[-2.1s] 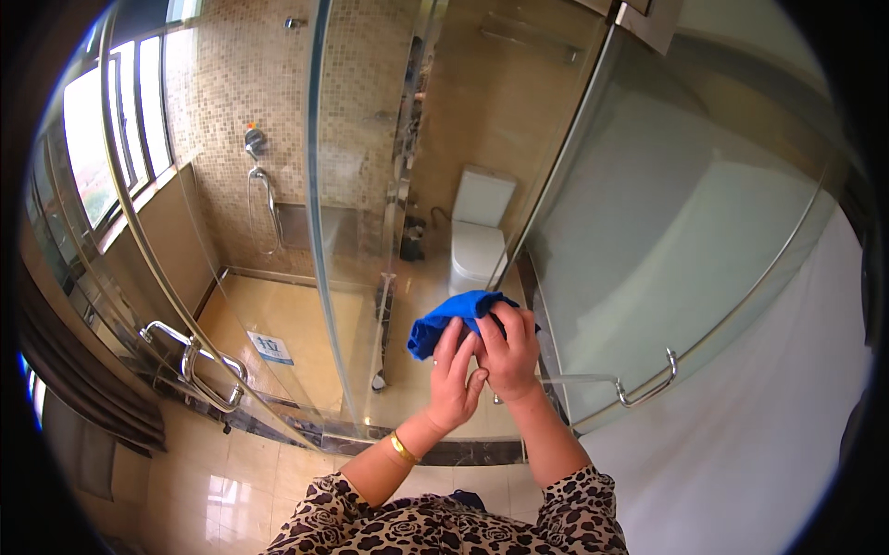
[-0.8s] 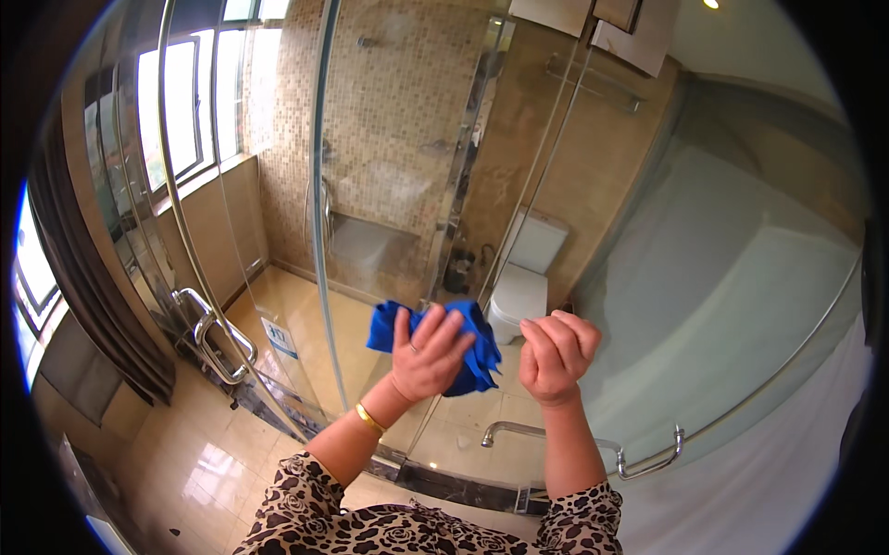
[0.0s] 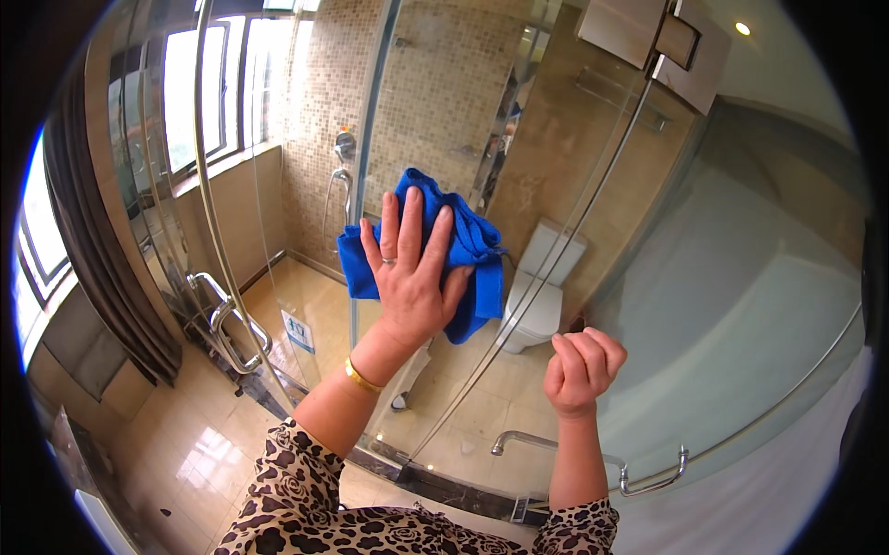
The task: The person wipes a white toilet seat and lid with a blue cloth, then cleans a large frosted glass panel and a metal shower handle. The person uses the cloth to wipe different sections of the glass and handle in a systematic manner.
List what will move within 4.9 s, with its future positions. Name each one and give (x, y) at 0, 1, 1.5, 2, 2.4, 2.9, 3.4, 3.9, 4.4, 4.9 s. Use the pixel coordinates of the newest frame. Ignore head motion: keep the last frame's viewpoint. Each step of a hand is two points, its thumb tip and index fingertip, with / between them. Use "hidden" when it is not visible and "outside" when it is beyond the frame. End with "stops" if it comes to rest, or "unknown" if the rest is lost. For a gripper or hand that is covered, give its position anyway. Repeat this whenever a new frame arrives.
blue cloth: (424, 254) (414, 362) (368, 336) (452, 350) (456, 386) (429, 421) (434, 376) (383, 366) (367, 339) (387, 365)
left hand: (468, 270)/(448, 217) (441, 369)/(435, 341) (388, 332)/(360, 300) (496, 359)/(471, 323) (489, 395)/(491, 374) (440, 414)/(414, 400) (466, 371)/(444, 350) (418, 374)/(397, 345) (412, 357)/(393, 329) (433, 367)/(408, 341)
right hand: (570, 348)/(558, 340) (540, 353)/(531, 335) (545, 354)/(535, 332) (542, 351)/(531, 331) (541, 350)/(527, 335) (542, 343)/(530, 335) (542, 341)/(528, 337) (553, 342)/(539, 337) (502, 363)/(489, 356) (468, 356)/(463, 356)

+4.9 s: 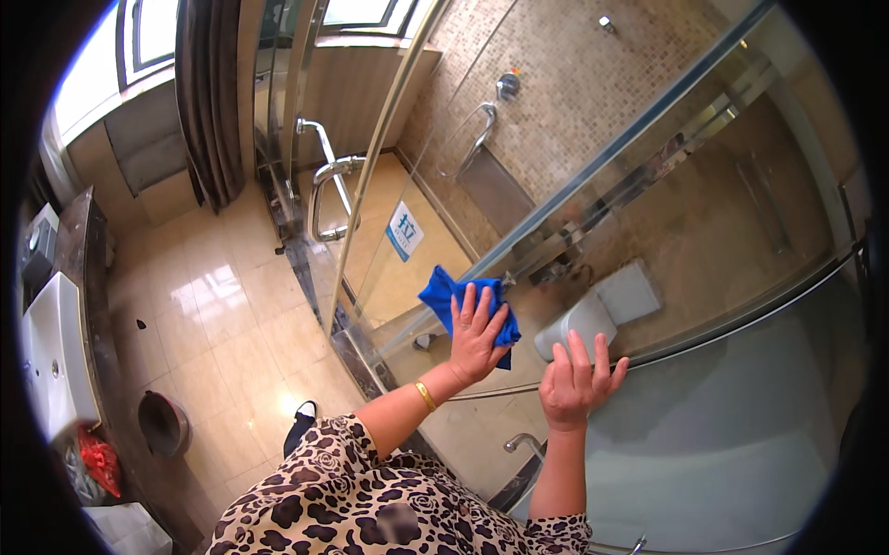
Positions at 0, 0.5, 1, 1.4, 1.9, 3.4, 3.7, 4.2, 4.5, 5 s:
blue cloth: (471, 312) (460, 234) (517, 155) (501, 227) (463, 203) (429, 285) (405, 246) (410, 284) (398, 312) (465, 301)
left hand: (510, 339)/(507, 302) (508, 260)/(496, 216) (551, 215)/(573, 171) (513, 276)/(536, 246) (501, 240)/(504, 203) (460, 300)/(448, 266) (429, 248)/(409, 221) (408, 261)/(392, 254) (388, 284)/(383, 289) (496, 309)/(470, 273)
right hand: (563, 352)/(559, 350) (561, 354)/(556, 352) (562, 354)/(558, 354) (563, 350)/(554, 343) (554, 318)/(545, 313) (566, 324)/(556, 318) (567, 326)/(556, 321) (572, 329)/(559, 321) (571, 325)/(557, 319) (563, 326)/(555, 321)

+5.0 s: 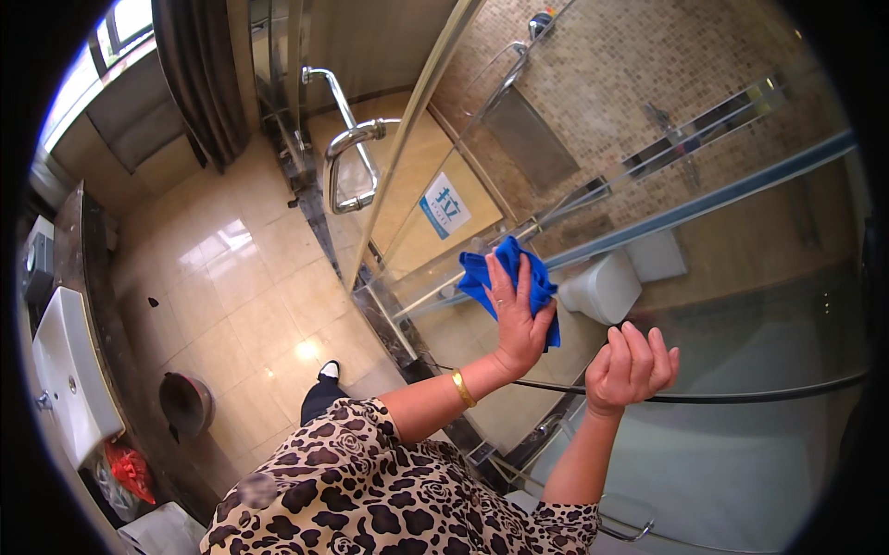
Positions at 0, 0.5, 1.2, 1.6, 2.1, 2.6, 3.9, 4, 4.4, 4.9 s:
blue cloth: (510, 287) (438, 289) (521, 222) (534, 237) (552, 205) (581, 242) (608, 218) (640, 190) (536, 261) (501, 148)
left hand: (544, 298)/(518, 256) (434, 265)/(424, 260) (575, 248)/(539, 186) (552, 283)/(574, 259) (586, 260)/(603, 221) (589, 291)/(612, 275) (610, 273)/(639, 267) (641, 259)/(671, 239) (542, 294)/(557, 294) (534, 187)/(535, 141)
right hand: (621, 337)/(613, 331) (620, 336)/(610, 331) (612, 335)/(604, 330) (603, 330)/(599, 328) (598, 331)/(593, 332) stops

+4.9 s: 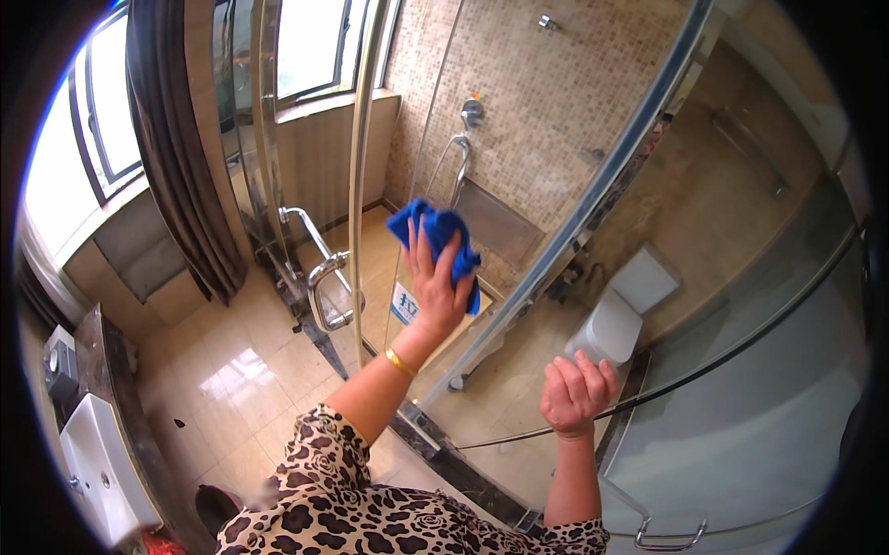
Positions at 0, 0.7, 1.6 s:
blue cloth: (436, 250) (539, 307) (456, 207)
left hand: (472, 272)/(459, 235) (552, 340)/(567, 322) (487, 244)/(489, 208)
right hand: (557, 370)/(551, 371) (552, 373)/(546, 372) (607, 386)/(600, 382)

